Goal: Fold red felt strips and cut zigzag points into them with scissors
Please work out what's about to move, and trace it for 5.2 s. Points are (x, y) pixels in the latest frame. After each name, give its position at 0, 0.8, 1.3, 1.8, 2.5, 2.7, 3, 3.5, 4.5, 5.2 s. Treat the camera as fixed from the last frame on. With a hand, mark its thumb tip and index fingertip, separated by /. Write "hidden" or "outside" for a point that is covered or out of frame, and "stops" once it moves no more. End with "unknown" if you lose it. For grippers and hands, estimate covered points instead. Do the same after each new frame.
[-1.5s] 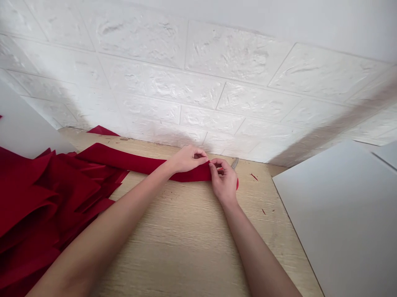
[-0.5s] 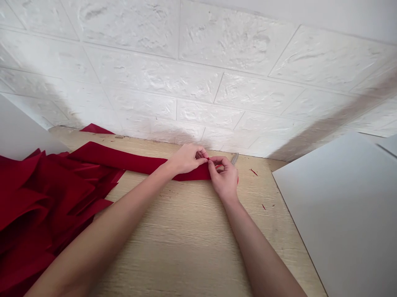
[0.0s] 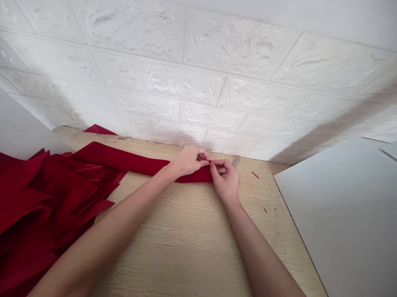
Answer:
right hand: (212, 163)/(211, 164) (212, 162)/(212, 163) (212, 162)/(212, 164) (227, 158)/(223, 162) (215, 168)/(213, 174) (215, 167)/(212, 170) (215, 164)/(212, 166) (216, 163)/(212, 164) stops

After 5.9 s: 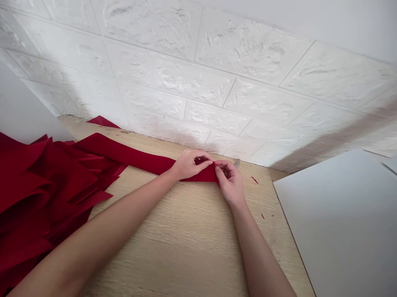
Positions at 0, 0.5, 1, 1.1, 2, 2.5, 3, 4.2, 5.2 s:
left hand: (212, 162)/(213, 164) (211, 160)/(211, 161) (210, 156)/(208, 157) (209, 156)/(208, 157) (210, 159)/(209, 161) (213, 165)/(213, 168) (214, 165)/(215, 168) (216, 163)/(215, 167) (214, 162)/(215, 160)
right hand: (216, 166)/(214, 164) (215, 166)/(212, 166) (225, 164)/(219, 164) (222, 165)/(219, 165) (217, 162)/(211, 171) (216, 164)/(219, 164) (218, 162)/(222, 164) stops

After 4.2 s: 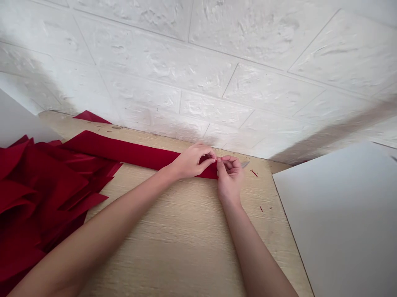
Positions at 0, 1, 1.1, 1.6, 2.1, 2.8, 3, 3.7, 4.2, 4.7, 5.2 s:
right hand: (217, 158)/(221, 160) (217, 159)/(223, 160) (217, 159)/(222, 160) (216, 159)/(222, 160) (215, 161)/(222, 160) (214, 161)/(221, 160) (213, 161)/(219, 160) (213, 160)/(214, 161) (214, 160)/(215, 161) (217, 156)/(214, 162) (219, 158)/(214, 167)

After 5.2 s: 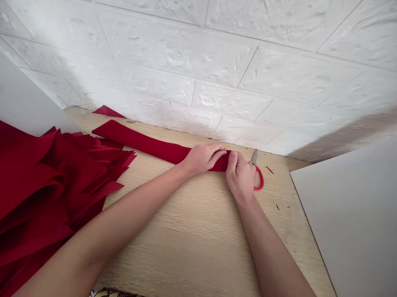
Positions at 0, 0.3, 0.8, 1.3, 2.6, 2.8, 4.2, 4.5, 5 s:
long folded red felt strip: (166, 151) (166, 151) (165, 151) (164, 150) (167, 142) (162, 149) (163, 150) stops
left hand: (225, 152)/(222, 157) (226, 153)/(223, 158) (225, 153)/(220, 156) (221, 158)/(198, 155) (146, 110)/(131, 116) unknown
right hand: (232, 151)/(227, 162) (231, 152)/(226, 159) (230, 152)/(226, 159) (228, 152)/(226, 160) (232, 152)/(228, 160) (224, 154)/(222, 161) stops

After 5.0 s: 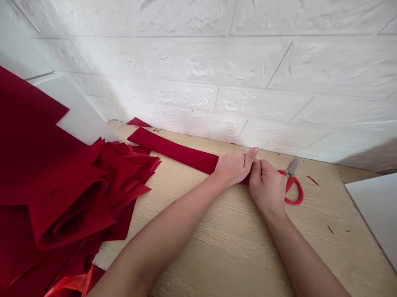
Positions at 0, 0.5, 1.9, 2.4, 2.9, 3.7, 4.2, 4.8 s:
long folded red felt strip: (187, 156) (186, 154) (188, 155) (190, 154) (183, 153) stops
left hand: (257, 149)/(244, 169) (255, 147)/(244, 168) (196, 134)/(183, 146) (193, 134)/(181, 140) (176, 133)/(163, 136) (247, 157)/(246, 163) (247, 157)/(243, 163) (245, 157)/(241, 164)
right hand: (253, 161)/(253, 175) (254, 159)/(254, 175) (252, 161)/(249, 166) stops

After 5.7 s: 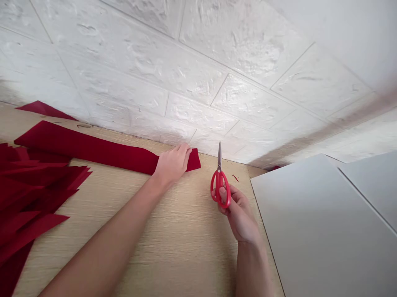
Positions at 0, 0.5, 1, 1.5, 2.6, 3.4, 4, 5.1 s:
long folded red felt strip: (119, 155) (122, 157) (124, 158) (121, 157) (124, 156) (125, 156) (127, 159) (126, 160)
red-handled scissors: (220, 177) (225, 170) (224, 168) (223, 169) (206, 177) (193, 184) stops
left hand: (188, 150)/(186, 155) (190, 148)/(188, 153) (190, 149)/(187, 154) (190, 149)/(188, 154) (189, 130)/(186, 137) (193, 130)/(186, 142) stops
right hand: (218, 184)/(213, 190) (203, 165)/(209, 172) (204, 166)/(211, 171) (203, 164)/(210, 172) (194, 184)/(194, 194) (182, 193)/(180, 201) (185, 190)/(179, 200) (188, 186)/(183, 203)

